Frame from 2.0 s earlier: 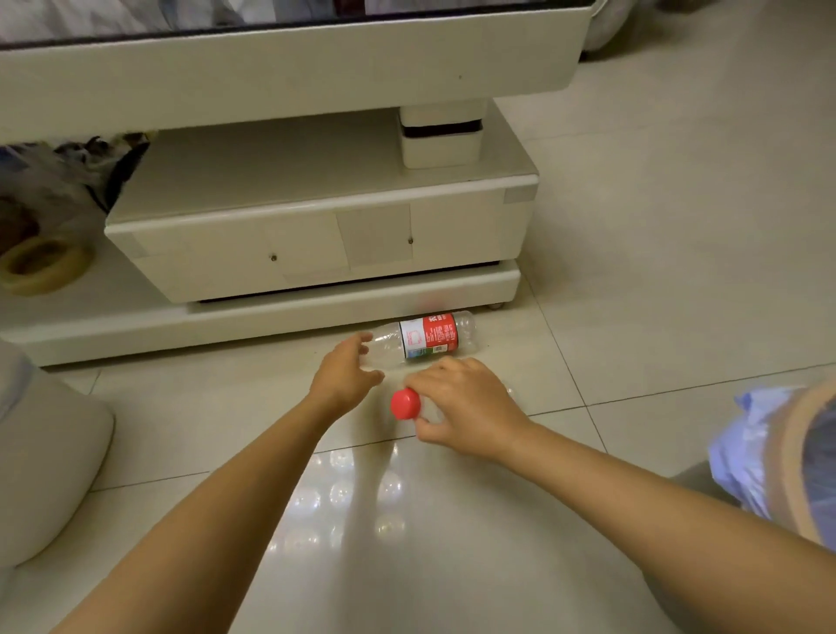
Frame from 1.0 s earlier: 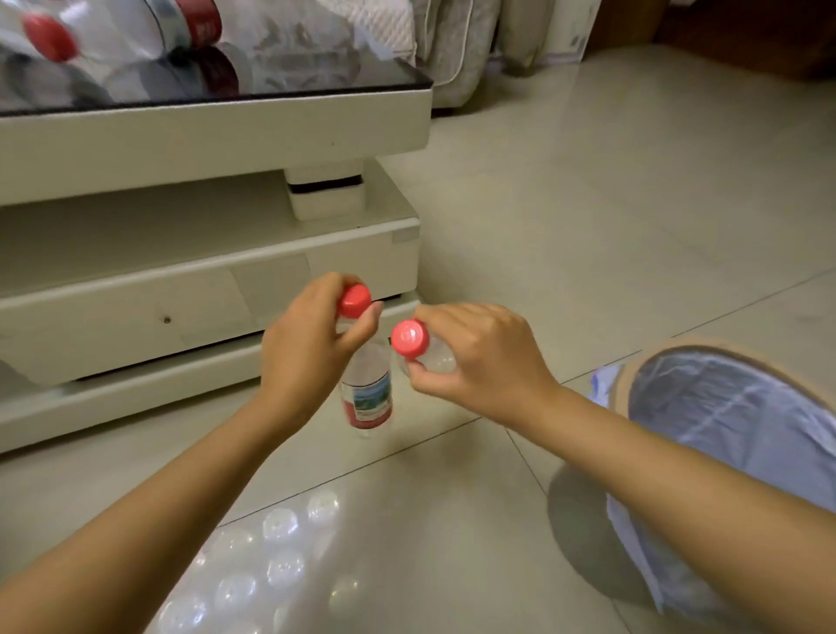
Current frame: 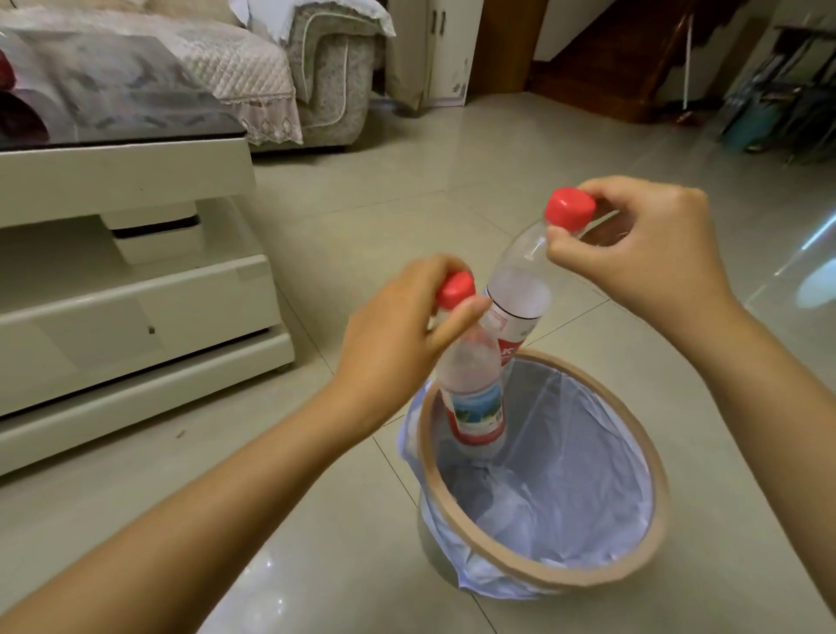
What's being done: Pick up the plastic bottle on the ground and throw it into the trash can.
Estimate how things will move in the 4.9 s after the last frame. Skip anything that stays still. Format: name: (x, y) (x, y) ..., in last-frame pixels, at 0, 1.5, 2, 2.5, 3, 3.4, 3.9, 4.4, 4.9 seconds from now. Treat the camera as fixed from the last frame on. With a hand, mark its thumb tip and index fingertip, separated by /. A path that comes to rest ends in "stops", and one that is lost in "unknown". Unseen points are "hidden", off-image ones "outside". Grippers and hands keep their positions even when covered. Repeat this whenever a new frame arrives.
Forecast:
clear plastic bottle with red cap: (470, 379) outside stops
clear plastic bottle with red cap: (522, 285) (506, 457) (461, 463) (39, 474) stops
round trash can with bluish liner: (538, 473) (538, 475) (441, 459) (153, 477) outside outside outside stops
left hand: (490, 298)/(471, 280) (439, 398)/(433, 357) (341, 388)/(349, 357) outside outside outside outside outside outside
right hand: (550, 226)/(554, 203) (506, 421)/(502, 398) (470, 394)/(452, 383) (198, 467)/(196, 415) outside outside outside outside outside

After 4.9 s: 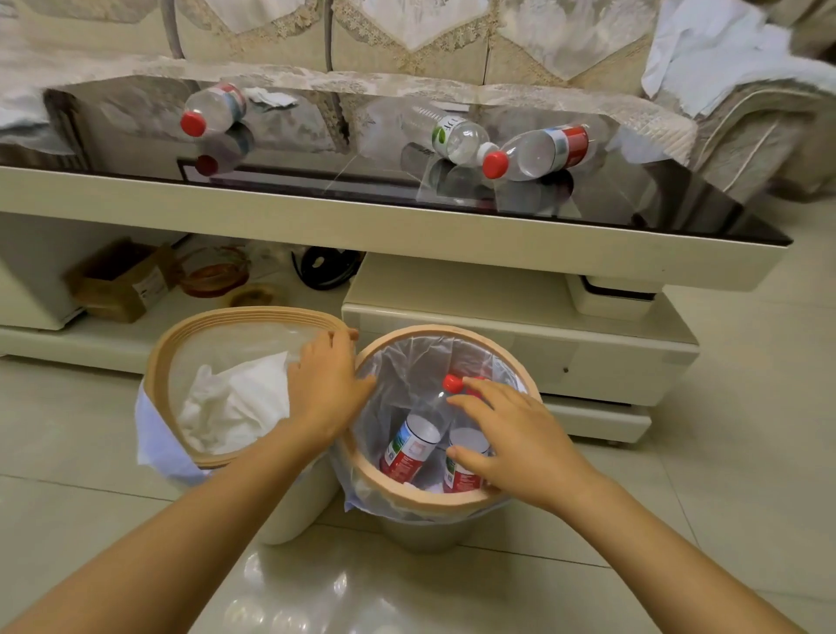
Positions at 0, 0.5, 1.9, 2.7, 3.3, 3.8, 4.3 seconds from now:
clear ribbed bottle with white cap: (453, 136) (453, 136) (441, 147) (420, 100) (408, 248) (392, 400) (402, 400)
clear plastic bottle with red cap: (543, 150) (543, 150) (547, 155) (542, 126) (443, 295) (463, 426) (451, 425)
left hand: (378, 366)/(356, 332) (401, 330)/(392, 311) (464, 173)/(477, 163) (465, 71)/(471, 64) (419, 194)/(423, 182) (383, 356)/(407, 328) (404, 279)/(410, 274)
right hand: (444, 445)/(443, 389) (468, 359)/(460, 318) (510, 184)/(495, 166) (490, 111)/(483, 112) (484, 246)/(473, 232) (497, 403)/(475, 392) (457, 299)/(452, 292)

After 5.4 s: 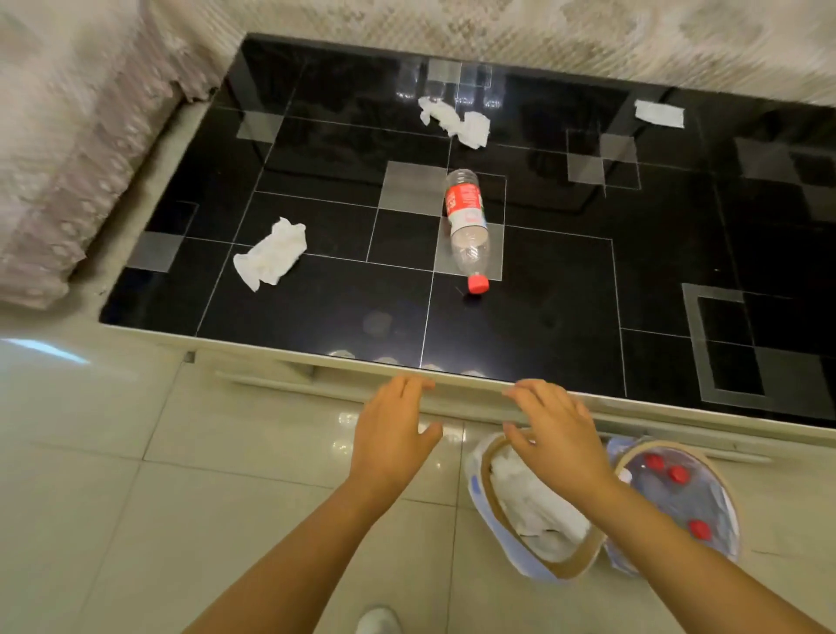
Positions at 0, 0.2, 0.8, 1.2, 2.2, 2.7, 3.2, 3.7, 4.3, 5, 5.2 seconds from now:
clear plastic bottle with red cap: (468, 227) (468, 227) (468, 227) (454, 234) (446, 217) (470, 243) (672, 336) (757, 518) (670, 521) hidden hidden
crumpled white tissue: (270, 254) (270, 254) (270, 254) (270, 254) (324, 248) (407, 258) (592, 317) (660, 449) (567, 476) hidden hidden
left hand: (440, 418)/(433, 382) (396, 369)/(393, 341) (408, 282)/(405, 261) (416, 272)/(419, 250) (320, 249)/(316, 231) (406, 255)/(409, 255) (590, 320)/(589, 316) (663, 452)/(653, 438) (577, 481)/(564, 462) (625, 442)/(624, 425) (612, 384)/(613, 372)
right hand: (508, 426)/(503, 396) (475, 350)/(477, 321) (460, 276)/(467, 260) (461, 300)/(482, 276) (426, 267)/(447, 259) (464, 293)/(485, 285) (658, 357)/(687, 350) (785, 523)/(800, 516) (691, 516)/(696, 509) (706, 447)/(706, 427) (690, 409)/(692, 386)

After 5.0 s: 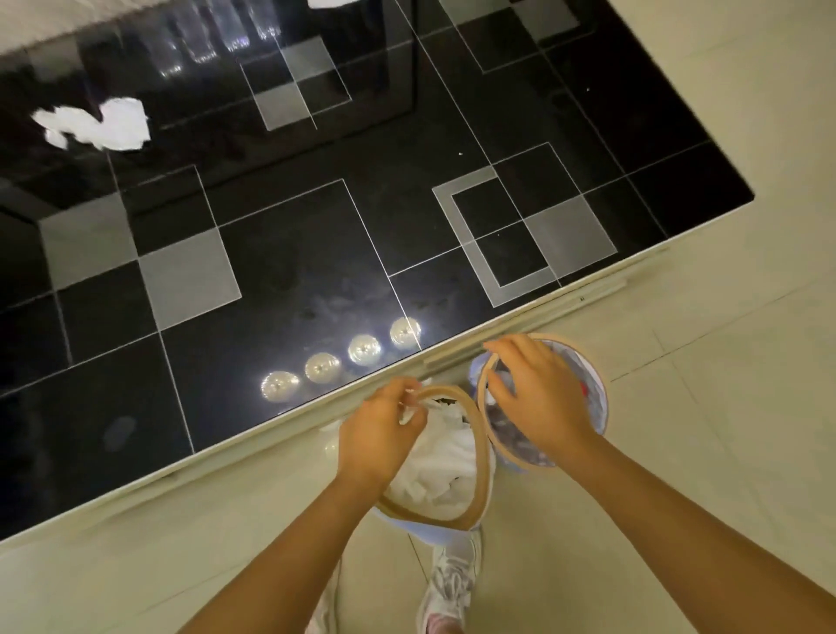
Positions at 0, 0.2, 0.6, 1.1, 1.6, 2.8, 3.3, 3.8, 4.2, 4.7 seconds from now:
twisted white tissue: (94, 125) (94, 125) (94, 125) (94, 125) (94, 125) (138, 113) (142, 101) (235, 186) (359, 348) (423, 441)
flat white tissue: (332, 3) (332, 3) (332, 3) (332, 3) (332, 3) outside (258, 88) (244, 210) (365, 371) (433, 460)
left hand: (423, 407)/(420, 387) (366, 369)/(364, 353) (172, 326)/(166, 299) outside (114, 126)/(24, 81) (161, 112)/(140, 91) (154, 98)/(140, 87) (245, 184)/(241, 168) (355, 363)/(367, 327) (406, 463)/(415, 416)
right hand: (492, 370)/(488, 346) (447, 352)/(442, 324) (275, 303)/(274, 271) (130, 240)/(130, 211) (219, 127)/(223, 105) (305, 27)/(313, 15) (242, 122)/(245, 102) (244, 214)/(238, 195) (354, 368)/(359, 356) (428, 477)/(446, 459)

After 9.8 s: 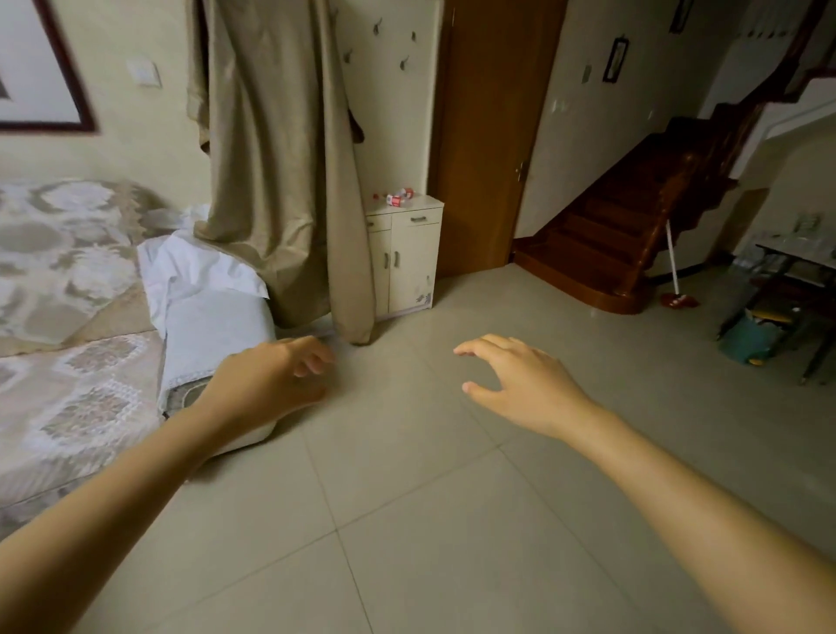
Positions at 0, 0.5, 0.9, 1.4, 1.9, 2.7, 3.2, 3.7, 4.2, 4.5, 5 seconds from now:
left hand: (330, 392)/(331, 362) (428, 282)/(426, 266) (452, 238)/(447, 229) (445, 211)/(440, 203) (461, 196)/(457, 189) (422, 191)/(418, 189) (410, 187)/(404, 186) (404, 190)/(389, 190) (398, 199)/(386, 189) (397, 197)/(384, 187) (408, 189)/(398, 185)
right hand: (465, 379)/(453, 344) (500, 275)/(493, 258) (502, 234)/(496, 221) (485, 207)/(481, 198) (489, 190)/(485, 183) (451, 181)/(447, 179) (439, 176)/(435, 174) (412, 186)/(406, 184) (401, 196)/(390, 192) (405, 198)/(393, 196) (404, 185)/(392, 177)

